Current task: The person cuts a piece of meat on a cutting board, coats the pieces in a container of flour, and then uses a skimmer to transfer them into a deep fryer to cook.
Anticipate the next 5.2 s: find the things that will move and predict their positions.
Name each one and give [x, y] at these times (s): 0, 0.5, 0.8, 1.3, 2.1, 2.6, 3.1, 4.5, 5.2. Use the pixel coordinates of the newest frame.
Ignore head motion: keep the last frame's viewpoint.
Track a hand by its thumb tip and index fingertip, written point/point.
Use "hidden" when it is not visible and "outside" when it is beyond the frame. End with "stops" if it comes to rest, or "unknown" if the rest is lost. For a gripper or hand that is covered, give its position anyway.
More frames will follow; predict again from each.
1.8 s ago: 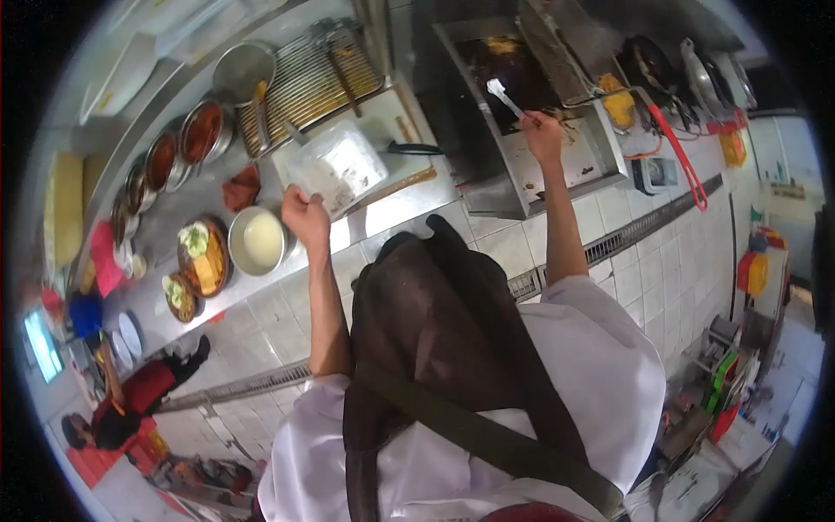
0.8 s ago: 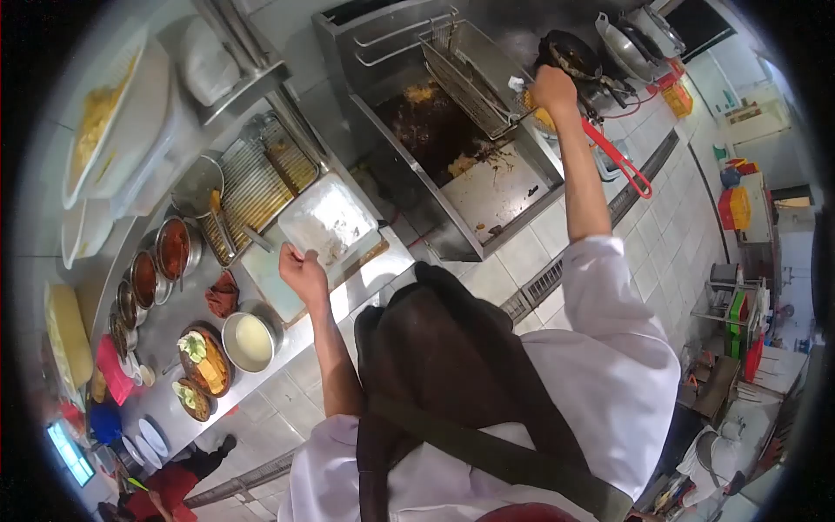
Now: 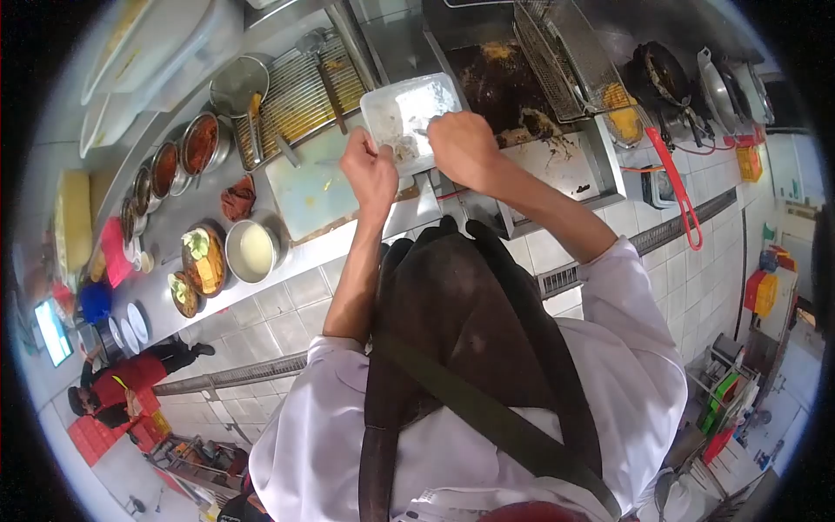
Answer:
white plastic flour container: [410, 120] [454, 78] [492, 57] [470, 76] [367, 101] [347, 114] [414, 87] [514, 65] [519, 56]
small metal tongs: [425, 129] [510, 83] [610, 67] [589, 41] [388, 106] [365, 132] [431, 107] [612, 70] [548, 66]
left hand: [381, 143]/[373, 150] [417, 91]/[407, 95] [453, 66]/[442, 69] [432, 90]/[421, 92] [352, 136]/[339, 134] [326, 150]/[322, 137] [383, 116]/[377, 124] [478, 78]/[466, 79] [488, 69]/[480, 72]
right hand: [438, 137]/[441, 134] [529, 88]/[534, 86] [619, 70]/[627, 72] [609, 54]/[618, 56] [395, 107]/[405, 96] [382, 127]/[388, 124] [447, 121]/[457, 120] [632, 83]/[637, 83] [556, 77]/[568, 86]

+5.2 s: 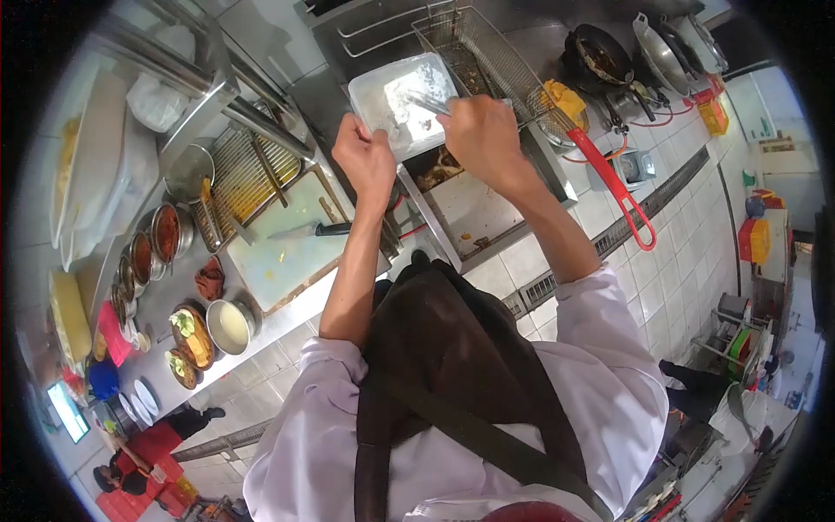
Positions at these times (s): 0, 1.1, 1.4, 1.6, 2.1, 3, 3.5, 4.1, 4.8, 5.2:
white plastic flour container: [403, 104] [417, 94] [434, 84] [438, 84] [426, 75] [411, 96] [424, 89] [373, 89] [361, 123] [372, 122]
small metal tongs: [433, 106] [451, 102] [457, 97] [460, 96] [503, 76] [411, 126] [420, 113] [524, 75] [386, 133] [384, 135]
left hand: [375, 128]/[366, 136] [388, 116]/[379, 123] [405, 106]/[396, 112] [407, 106]/[399, 113] [395, 95]/[386, 101] [383, 124]/[373, 131] [396, 116]/[388, 123] [347, 113]/[337, 121] [340, 154]/[333, 162] [349, 149]/[342, 156]
right hand: [444, 115]/[460, 120] [458, 112]/[473, 116] [463, 109]/[480, 112] [466, 107]/[481, 111] [527, 87]/[537, 90] [417, 127]/[430, 126] [425, 117]/[441, 115] [536, 74]/[548, 74] [395, 137]/[403, 129] [406, 134]/[418, 130]

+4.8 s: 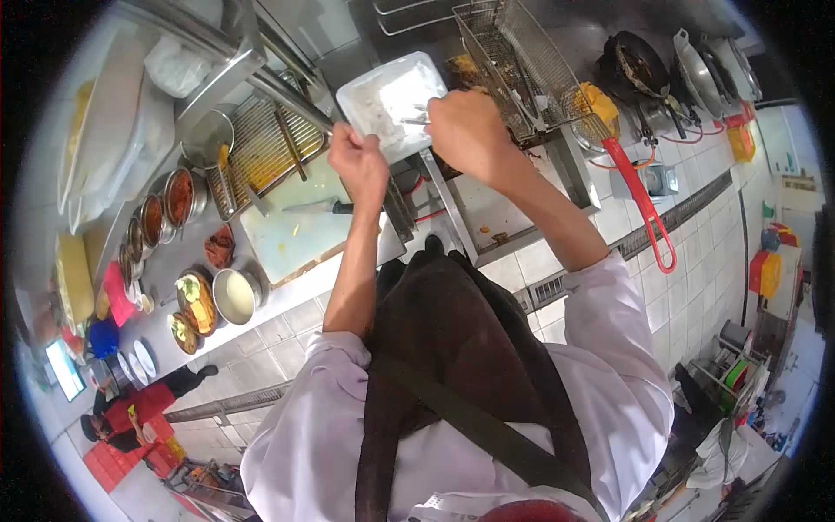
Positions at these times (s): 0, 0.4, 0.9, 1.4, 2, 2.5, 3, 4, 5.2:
white plastic flour container: [393, 104] [404, 105] [413, 100] [426, 98] [440, 84] [439, 87] [444, 89] [433, 105] [445, 107]
small metal tongs: [419, 117] [416, 119] [559, 64] [447, 122] [492, 97] [571, 82] [450, 105] [563, 80] [458, 126]
left hand: [367, 134]/[359, 141] [377, 129]/[369, 137] [386, 124]/[373, 132] [398, 125]/[388, 134] [409, 103]/[400, 109] [409, 108]/[397, 114] [418, 116]/[408, 124] [414, 115]/[406, 115] [419, 135]/[409, 144]
right hand: [428, 123]/[437, 116] [440, 121]/[452, 118] [572, 70]/[591, 72] [466, 129]/[468, 127] [508, 103]/[518, 94] [583, 85]/[600, 84] [469, 111]/[474, 111] [577, 83]/[592, 81] [472, 136]/[484, 136]

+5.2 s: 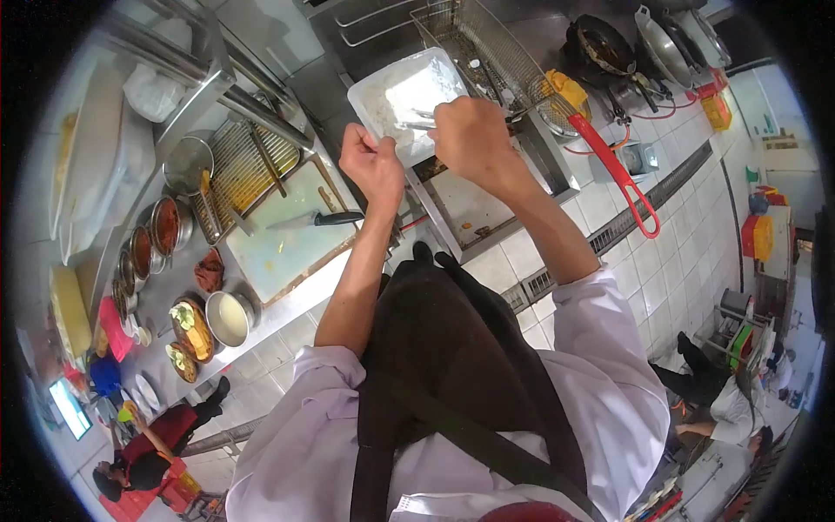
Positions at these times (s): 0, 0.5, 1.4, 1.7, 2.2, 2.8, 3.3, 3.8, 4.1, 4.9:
white plastic flour container: [407, 104] [420, 106] [420, 110] [409, 118] [384, 150] [348, 307] [341, 323] hidden hidden hidden
small metal tongs: [421, 121] [431, 134] [421, 110] hidden hidden hidden [333, 317] hidden hidden hidden
round wire mesh skimmer: [192, 170] [192, 170] [192, 170] [192, 170] [192, 170] [192, 170] [192, 170] [192, 170] [196, 168] [188, 148]
left hand: [385, 135]/[376, 144] [394, 138]/[384, 147] [400, 147]/[392, 154] [388, 154]/[379, 162] [368, 185]/[359, 195] [341, 317]/[330, 322] [334, 332]/[330, 329] [304, 293]/[299, 293] [324, 331]/[326, 331] [366, 407]/[367, 406]
right hand: [436, 129]/[447, 127] [441, 136]/[455, 136] [432, 125]/[440, 125] [436, 141]/[440, 140] [409, 165]/[410, 163] [347, 308]/[346, 289] [340, 323]/[330, 315] [282, 249]/[280, 239] [235, 227]/[241, 209] [228, 197]/[221, 180]

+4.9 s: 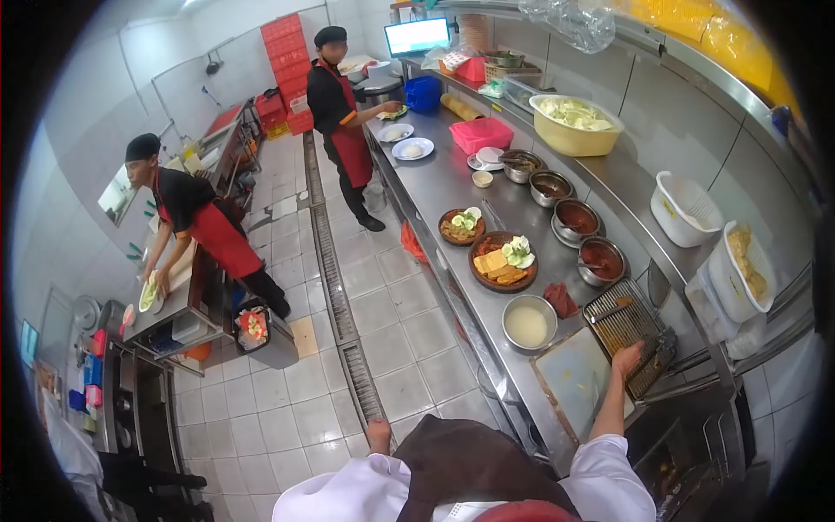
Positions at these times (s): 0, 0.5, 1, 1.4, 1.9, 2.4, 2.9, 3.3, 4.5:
round wire mesh skimmer: [655, 292] [652, 295] [657, 298] [656, 301] [654, 323] [656, 456] [658, 493] [652, 481] [656, 470]
left hand: [380, 418]/[379, 418] [378, 409]/[378, 406] [381, 405]/[379, 401] [378, 404]/[377, 401] [393, 397]/[393, 397] [430, 403]/[428, 403] [434, 408]/[431, 408] [428, 424]/[426, 423] [435, 436]/[432, 435]
right hand: [629, 345]/[642, 339] [622, 358]/[638, 350] [627, 364]/[641, 357] [624, 371]/[638, 362] [612, 398]/[616, 395] [564, 519]/[573, 521] outside [621, 510]/[619, 513] [618, 510]/[620, 509]

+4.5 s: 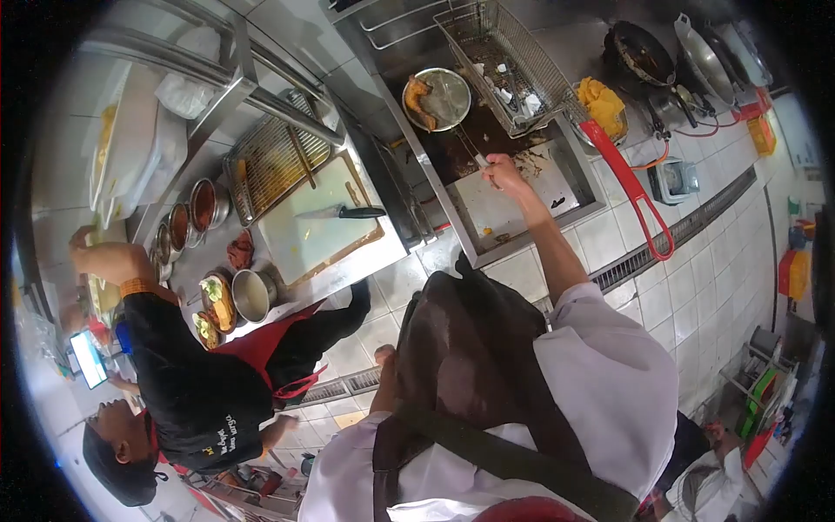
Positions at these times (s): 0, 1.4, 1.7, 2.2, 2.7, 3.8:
round wire mesh skimmer: [440, 104] [483, 194] [398, 208] [242, 189] [235, 167] [351, 177]
fried chicken leg: [417, 99] [446, 196] [342, 224] [213, 211] [208, 201] [225, 189]
left hand: [391, 344]/[392, 346] [374, 327]/[372, 329] [374, 339]/[376, 339] [382, 363]/[385, 365] [382, 367]/[383, 368] [383, 349]/[381, 353]
right hand: [481, 164]/[483, 158] [554, 282]/[549, 277] [513, 286]/[508, 274] [298, 203]/[296, 201] [291, 184]/[295, 177] [449, 257]/[442, 255]

